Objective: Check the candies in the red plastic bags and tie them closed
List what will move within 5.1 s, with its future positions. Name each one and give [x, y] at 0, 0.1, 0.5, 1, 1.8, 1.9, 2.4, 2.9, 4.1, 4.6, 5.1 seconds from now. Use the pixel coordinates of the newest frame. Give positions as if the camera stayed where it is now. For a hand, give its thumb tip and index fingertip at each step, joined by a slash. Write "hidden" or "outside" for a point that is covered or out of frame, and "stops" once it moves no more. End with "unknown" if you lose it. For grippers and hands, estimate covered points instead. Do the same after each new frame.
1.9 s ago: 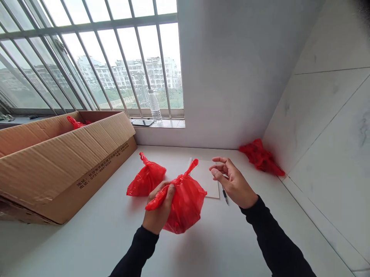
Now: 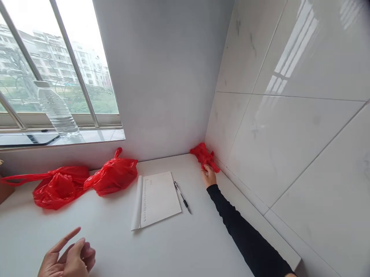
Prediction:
red plastic bag of candies: [206, 159] [203, 160] [126, 244] [146, 241] [162, 242] [160, 230] [157, 238] [144, 242] outside outside outside
right hand: [200, 165]/[202, 162] [198, 171]/[198, 166] [164, 245]/[154, 240] [154, 237]/[159, 211] [176, 219]/[170, 215] [180, 214]/[176, 208] [177, 212]/[177, 212] [160, 213]/[157, 207] [158, 263]/[149, 266] [163, 269]/[150, 275] unknown

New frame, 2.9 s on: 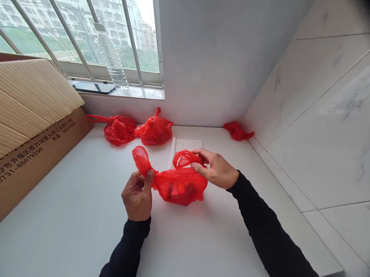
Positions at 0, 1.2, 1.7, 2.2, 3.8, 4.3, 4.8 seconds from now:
red plastic bag of candies: [179, 185] [167, 213] [167, 219] [171, 234] [177, 231] [176, 226] [177, 224]
dark red wrapped candy: hidden hidden hidden hidden hidden [190, 210] [192, 199]
left hand: [154, 173]/[153, 176] [142, 220]/[132, 214] [142, 222]/[130, 215] [158, 230]/[150, 218] [156, 263]/[155, 235] [151, 265]/[152, 241] [153, 260]/[153, 237]
right hand: [193, 167]/[189, 162] [190, 204]/[181, 203] [192, 210]/[181, 209] unknown

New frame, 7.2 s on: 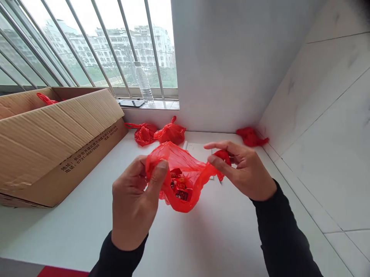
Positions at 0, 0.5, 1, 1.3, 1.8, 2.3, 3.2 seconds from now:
red plastic bag of candies: [182, 181] [203, 211] [181, 196] [185, 203] [188, 219] [190, 214] [178, 206]
left hand: [171, 166]/[170, 175] [200, 187]/[195, 177] [158, 166]/[167, 186] [184, 179]/[182, 185] [189, 181]/[187, 197] [180, 174]/[188, 196] [181, 196]/[173, 189]
right hand: [209, 161]/[204, 150] [202, 177]/[195, 177] [201, 172]/[196, 162] [198, 177]/[192, 175] [190, 188]/[179, 169] [192, 182]/[183, 172] [178, 202]/[171, 174]

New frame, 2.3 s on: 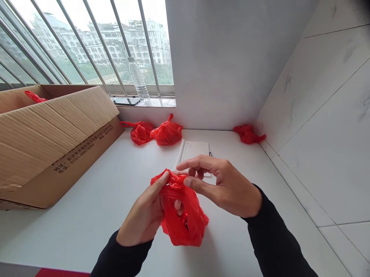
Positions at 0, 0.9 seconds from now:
red plastic bag of candies: [183, 214] [172, 206]
left hand: [174, 173]/[182, 196] [175, 195]/[167, 188]
right hand: [186, 181]/[176, 171] [172, 201]/[166, 173]

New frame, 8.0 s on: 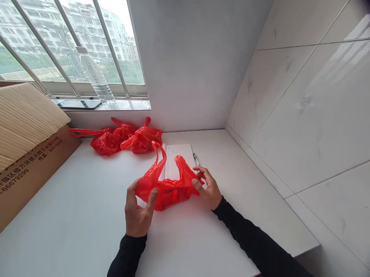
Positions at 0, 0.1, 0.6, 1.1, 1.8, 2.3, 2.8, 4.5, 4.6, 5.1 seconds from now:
red plastic bag of candies: [168, 191] [170, 191] [168, 190] [163, 201] [151, 210] [161, 210] [165, 214] [168, 208] [170, 207] [166, 208]
left hand: [153, 188]/[143, 180] [158, 189]/[150, 182] [131, 191]/[134, 189] [149, 193]/[139, 193] [130, 190]/[133, 184] [132, 196]/[137, 181] [137, 194]/[143, 184] [135, 192]/[145, 195] [138, 192]/[146, 196] [135, 192]/[147, 176]
right hand: [194, 180]/[194, 173] [191, 183]/[191, 177] [205, 177]/[209, 168] [185, 197]/[179, 199] [155, 228]/[160, 226] [184, 203]/[170, 199] [184, 211]/[186, 215] [197, 210]/[197, 213] [196, 206]/[197, 209] [174, 206]/[179, 212]

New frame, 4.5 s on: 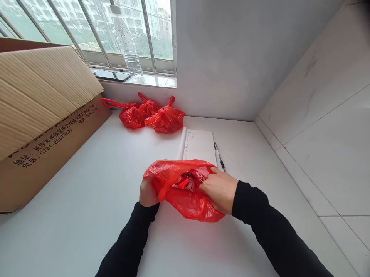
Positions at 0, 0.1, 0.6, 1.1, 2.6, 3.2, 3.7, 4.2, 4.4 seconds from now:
red plastic bag of candies: [185, 189] [187, 189] [186, 190] [199, 197] [195, 205] [191, 214] [252, 246] [232, 234] [222, 229]
left hand: [155, 166]/[162, 171] [157, 167]/[164, 172] [155, 166]/[166, 154] [172, 193]/[164, 180] [55, 180]/[78, 186] [84, 185]/[103, 174] [242, 211]/[228, 191] [226, 183]/[214, 216] [207, 175]/[209, 186]
right hand: [212, 198]/[212, 201] [213, 194]/[213, 198] [196, 190]/[198, 197] [245, 209]/[227, 202] [264, 137]/[248, 131] [238, 180]/[224, 171] [243, 194]/[240, 192] [228, 177]/[215, 174] [227, 194]/[221, 197]

